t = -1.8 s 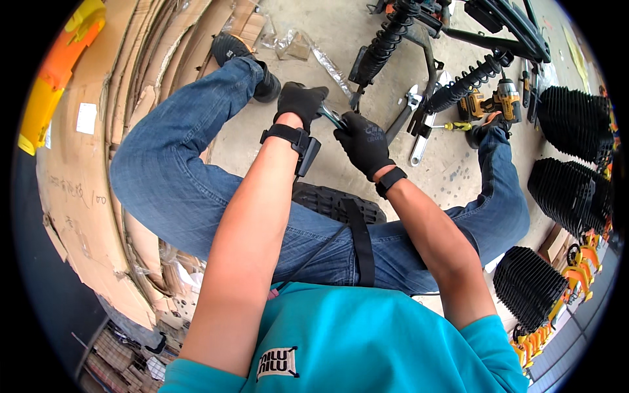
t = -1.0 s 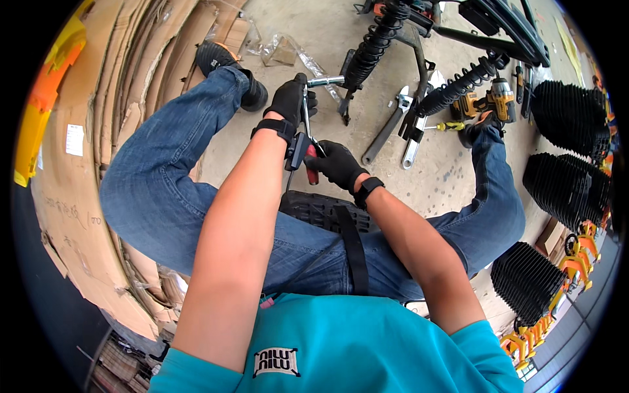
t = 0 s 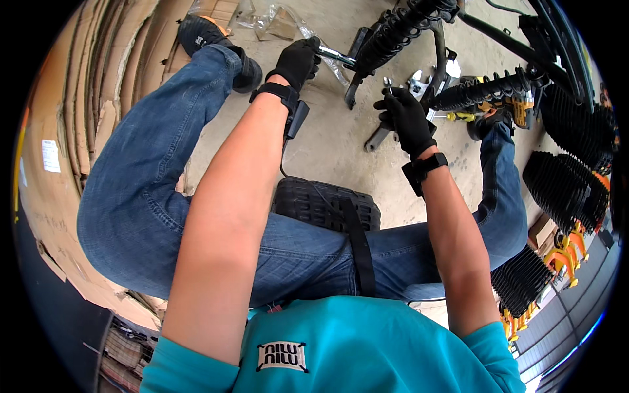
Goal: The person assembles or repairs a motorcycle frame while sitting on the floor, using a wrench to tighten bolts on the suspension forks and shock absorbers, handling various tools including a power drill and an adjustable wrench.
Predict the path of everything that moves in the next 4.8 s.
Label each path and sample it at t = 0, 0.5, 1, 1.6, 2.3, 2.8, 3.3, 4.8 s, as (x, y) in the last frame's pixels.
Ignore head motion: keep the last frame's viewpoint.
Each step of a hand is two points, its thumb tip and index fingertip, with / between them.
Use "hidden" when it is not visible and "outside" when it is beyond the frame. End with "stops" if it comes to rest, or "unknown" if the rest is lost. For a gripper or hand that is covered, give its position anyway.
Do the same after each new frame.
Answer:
ratchet socket wrench with red handle: (322, 52) (325, 52) (324, 52) (325, 52) (325, 53) (323, 54) (302, 86) hidden
small silver open-end wrench: (389, 90) (381, 92) (383, 86) (380, 88) (378, 149) (369, 144) (367, 146) (342, 102)
left hand: (318, 39)/(322, 49) (319, 41)/(321, 46) (319, 42)/(321, 45) (319, 42)/(320, 45) (321, 40)/(321, 49) (319, 42)/(321, 50) (314, 45)/(318, 53) (344, 83)/(353, 83)
right hand: (387, 97)/(383, 94) (379, 97)/(376, 92) (389, 96)/(388, 85) (380, 99)/(385, 91) (385, 157)/(385, 156) (371, 150)/(373, 146) (373, 151)/(374, 149) (347, 99)/(334, 95)

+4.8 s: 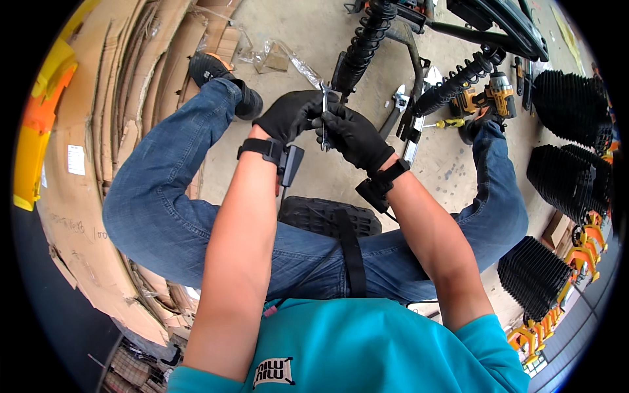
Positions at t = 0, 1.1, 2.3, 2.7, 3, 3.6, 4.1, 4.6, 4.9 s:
small silver open-end wrench: (324, 118) (331, 94) (320, 80) (365, 49) (378, 75) (346, 31) (376, 31) (361, 23) (362, 22)
large adjustable wrench with black handle: (391, 118) (384, 129) (423, 153) (424, 146) (409, 163) (420, 156) (434, 134) (435, 112) (437, 112)
left hand: (324, 100)/(334, 100) (328, 107)/(331, 106) (329, 85)/(332, 91) (388, 54)/(395, 65) (402, 80)/(413, 97) (383, 47)/(383, 62) (397, 44)/(395, 56) (384, 35)/(380, 51) (382, 33)/(381, 49)
right hand: (328, 113)/(317, 112) (370, 144)/(390, 143) (410, 165)/(408, 164) (408, 183)/(417, 167) (392, 192)/(398, 173) (412, 101)/(391, 109) (417, 64)/(411, 72) (413, 51)/(407, 62) (412, 47)/(407, 65)

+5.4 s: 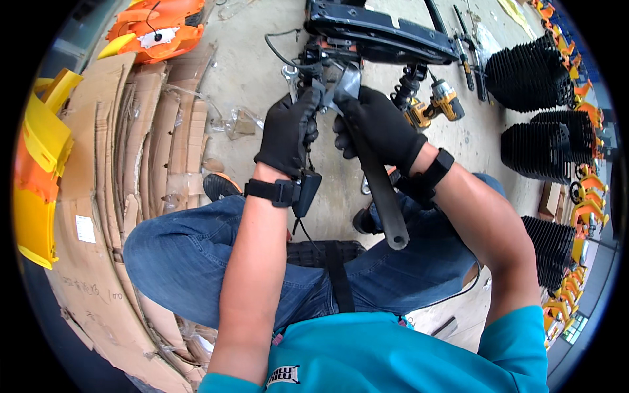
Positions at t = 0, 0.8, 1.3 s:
large adjustable wrench with black handle: (368, 154) (376, 142) (374, 139)
right hand: (341, 97)/(342, 108) (335, 86)/(343, 96) (338, 88)/(339, 99)

